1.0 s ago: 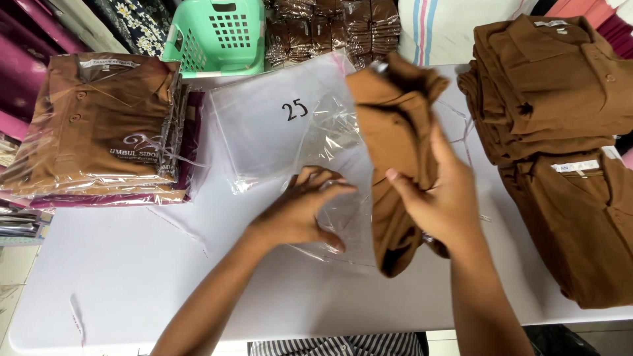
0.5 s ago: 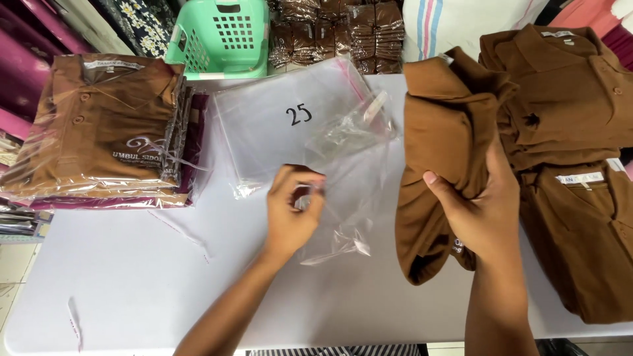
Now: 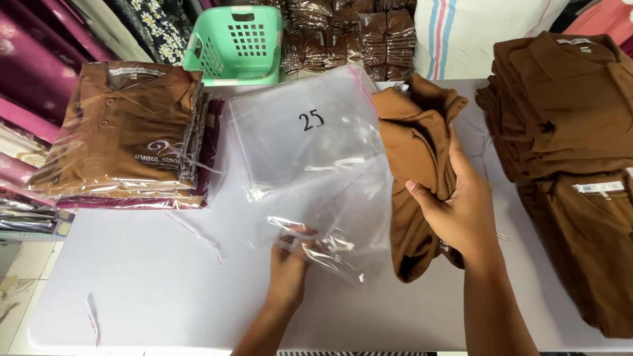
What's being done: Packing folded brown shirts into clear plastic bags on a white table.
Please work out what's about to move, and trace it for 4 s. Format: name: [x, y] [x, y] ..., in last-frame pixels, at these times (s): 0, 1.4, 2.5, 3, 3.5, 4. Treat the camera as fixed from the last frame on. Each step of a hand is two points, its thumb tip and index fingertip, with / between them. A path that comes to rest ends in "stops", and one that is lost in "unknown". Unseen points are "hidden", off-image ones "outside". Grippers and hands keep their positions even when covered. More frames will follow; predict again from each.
folded brown polo shirt: [423, 173] [473, 192] [389, 220] [371, 209] [368, 206] [365, 193]
clear plastic bag: [334, 213] [352, 126] [364, 128] [369, 129] [369, 140] [373, 152]
left hand: [311, 239]/[306, 233] [321, 153]/[323, 145] [369, 172]/[377, 164] [378, 198]/[393, 192] [343, 204]/[369, 195] [384, 254]/[389, 204]
right hand: [410, 183]/[450, 123] [458, 210]/[503, 148] [379, 218]/[378, 182] [374, 215]/[377, 206] [363, 211]/[383, 155] [358, 176]/[382, 137]

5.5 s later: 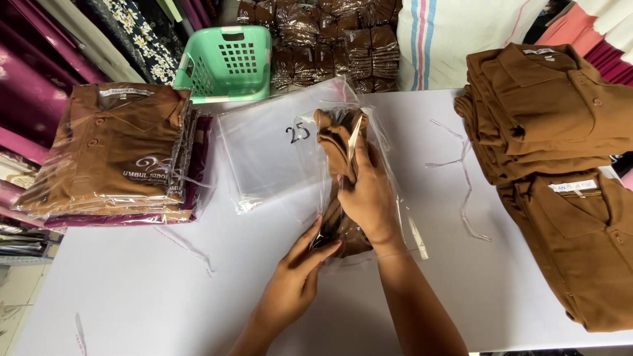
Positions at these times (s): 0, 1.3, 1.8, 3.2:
folded brown polo shirt: [348, 186] [352, 197] [358, 202] [361, 203]
clear plastic bag: [358, 186] [359, 197] [361, 199] [363, 203]
left hand: [313, 262]/[339, 242] [324, 276]/[331, 273] [336, 285]/[342, 282] [323, 162]/[317, 142]
right hand: [349, 187]/[360, 129] [338, 191]/[339, 167] [358, 183]/[359, 162] [316, 192]/[316, 164]

